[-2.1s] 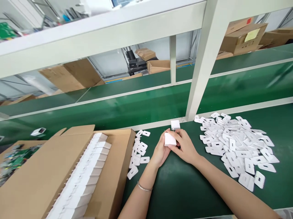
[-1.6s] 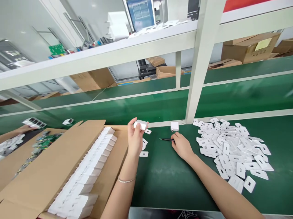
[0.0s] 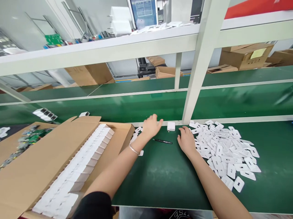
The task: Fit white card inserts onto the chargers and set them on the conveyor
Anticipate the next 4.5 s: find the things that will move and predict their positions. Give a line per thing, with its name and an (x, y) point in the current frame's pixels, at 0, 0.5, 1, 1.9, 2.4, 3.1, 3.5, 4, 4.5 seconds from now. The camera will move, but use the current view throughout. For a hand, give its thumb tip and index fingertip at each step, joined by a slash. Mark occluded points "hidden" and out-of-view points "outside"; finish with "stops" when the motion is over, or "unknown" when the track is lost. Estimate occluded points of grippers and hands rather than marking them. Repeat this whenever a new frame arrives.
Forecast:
open white charger: (171, 126) (170, 126) (159, 140) (153, 141) (160, 147) (163, 151) stops
black tweezers: (163, 141) (163, 141) (163, 141) (163, 138) (180, 125) (172, 132) (172, 133) (177, 137) (179, 138)
left hand: (161, 120)/(157, 118) (172, 130)/(169, 118) (165, 144)/(157, 133) (159, 143)/(156, 135) (166, 149)/(163, 141) (169, 152)/(167, 142) stops
right hand: (181, 134)/(179, 129) (182, 135)/(179, 131) (181, 134)/(178, 130) (162, 143)/(163, 139) (186, 124)/(185, 124) (177, 138)/(173, 141) (176, 140)/(172, 142) stops

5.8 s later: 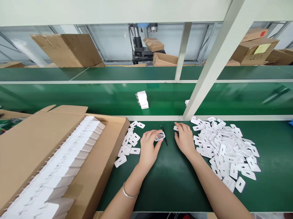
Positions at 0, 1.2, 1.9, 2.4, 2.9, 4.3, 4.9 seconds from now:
stack of white chargers: (142, 100) (173, 102) (152, 122) stops
white charger: hidden hidden hidden (158, 135) (157, 137) (164, 143) (165, 143)
white slotted cover insert: (176, 128) (174, 130) (175, 129) (177, 127) (169, 134) (165, 145) (165, 147)
left hand: (160, 138)/(162, 132) (171, 106)/(172, 94) (153, 123)/(151, 114) (158, 138)/(157, 130) (154, 138)/(158, 134) (162, 141)/(168, 139) (160, 142)/(169, 139)
right hand: (177, 132)/(174, 124) (175, 132)/(174, 129) (176, 131)/(175, 128) (176, 129)/(175, 126) (172, 133)/(171, 133) (166, 140)/(163, 139) (162, 145)/(163, 140)

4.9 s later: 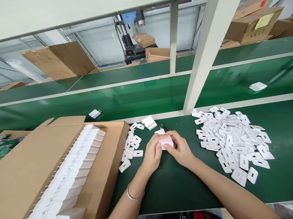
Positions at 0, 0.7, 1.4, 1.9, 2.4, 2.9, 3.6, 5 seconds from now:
white charger: (166, 142) (151, 131) (110, 127) (101, 126) (100, 126) (93, 125) (104, 128) (104, 128)
white charger: (95, 114) (95, 114) (95, 114) (95, 114) (95, 114) (95, 114) (177, 93) (164, 139)
white slotted cover insert: (167, 147) (155, 133) hidden hidden hidden hidden hidden hidden
white slotted cover insert: hidden hidden hidden hidden hidden (192, 118) (183, 120) (165, 139)
left hand: (161, 142)/(169, 138) (149, 130)/(144, 125) (118, 128)/(110, 122) (110, 125)/(88, 121) (107, 126)/(89, 126) (105, 116)/(91, 118) (170, 101)/(165, 95) (160, 137)/(165, 129)
right hand: (162, 144)/(164, 139) (179, 125)/(181, 117) (178, 127)/(179, 121) (180, 126)/(181, 120) (180, 126)/(182, 121) (178, 127)/(178, 121) (180, 126)/(183, 120) (166, 141)/(163, 135)

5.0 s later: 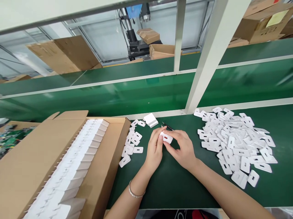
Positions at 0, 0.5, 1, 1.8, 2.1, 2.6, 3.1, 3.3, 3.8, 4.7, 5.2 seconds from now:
left hand: (161, 135)/(166, 128) (159, 137)/(166, 126) (160, 137)/(166, 128) (157, 134)/(165, 129) (158, 134)/(165, 129) (158, 136)/(167, 131) (157, 136)/(166, 131) (158, 136)/(166, 131) (153, 139)/(163, 133) (155, 142)/(163, 134) (156, 140)/(164, 133)
right hand: (166, 140)/(164, 133) (167, 139)/(165, 134) (167, 138)/(164, 134) (166, 142)/(164, 135) (169, 137)/(166, 134) (166, 143)/(164, 133) (167, 141)/(166, 132) (168, 141)/(166, 131) (168, 143)/(166, 132) stops

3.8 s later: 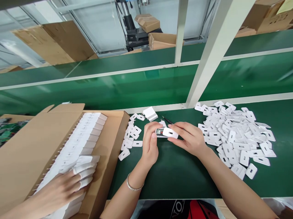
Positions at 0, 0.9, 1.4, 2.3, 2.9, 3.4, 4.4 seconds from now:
white charger: (162, 133) (163, 136) (163, 133) (163, 142) (161, 143) (161, 142) (162, 134)
white slotted cover insert: (170, 133) (167, 137) (169, 135) (178, 133) (176, 136) (175, 137) (162, 136)
left hand: (153, 133)/(163, 127) (155, 136)/(164, 128) (156, 134)/(164, 126) (160, 146)/(164, 136) (157, 147)/(163, 139) (154, 146)/(164, 138) (159, 137)/(165, 129)
right hand: (168, 137)/(166, 125) (166, 140)/(163, 129) (167, 138)/(163, 128) (181, 138)/(172, 135) (178, 143)/(169, 136) (177, 144)/(169, 136) (166, 132)/(160, 128)

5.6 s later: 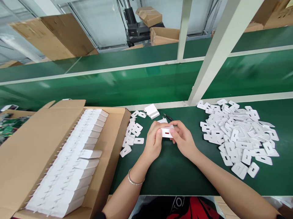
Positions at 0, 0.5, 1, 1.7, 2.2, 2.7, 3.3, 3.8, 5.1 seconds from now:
black tweezers: (168, 118) (168, 118) (168, 118) (168, 118) (170, 119) (186, 120) (165, 130) stops
white charger: (167, 131) (166, 131) (167, 131) (166, 132) (153, 128) (159, 132) (155, 130) (155, 129) (155, 128)
white slotted cover insert: (167, 133) (167, 133) (167, 133) (167, 134) (153, 129) (159, 133) (155, 131) (155, 129) (155, 126)
left hand: (161, 129)/(170, 126) (156, 126)/(170, 124) (155, 127)/(171, 124) (156, 128)/(169, 127) (157, 129)/(157, 125) (160, 135)/(160, 128) (144, 131)/(156, 127) (149, 127)/(157, 127) (145, 122)/(155, 124)
right hand: (169, 128)/(168, 128) (169, 127)/(169, 127) (169, 128)/(168, 127) (170, 128)/(168, 128) (175, 119)/(173, 118) (180, 119)/(180, 116) (171, 131)/(168, 134) (170, 130)/(166, 133) (170, 127)/(168, 131)

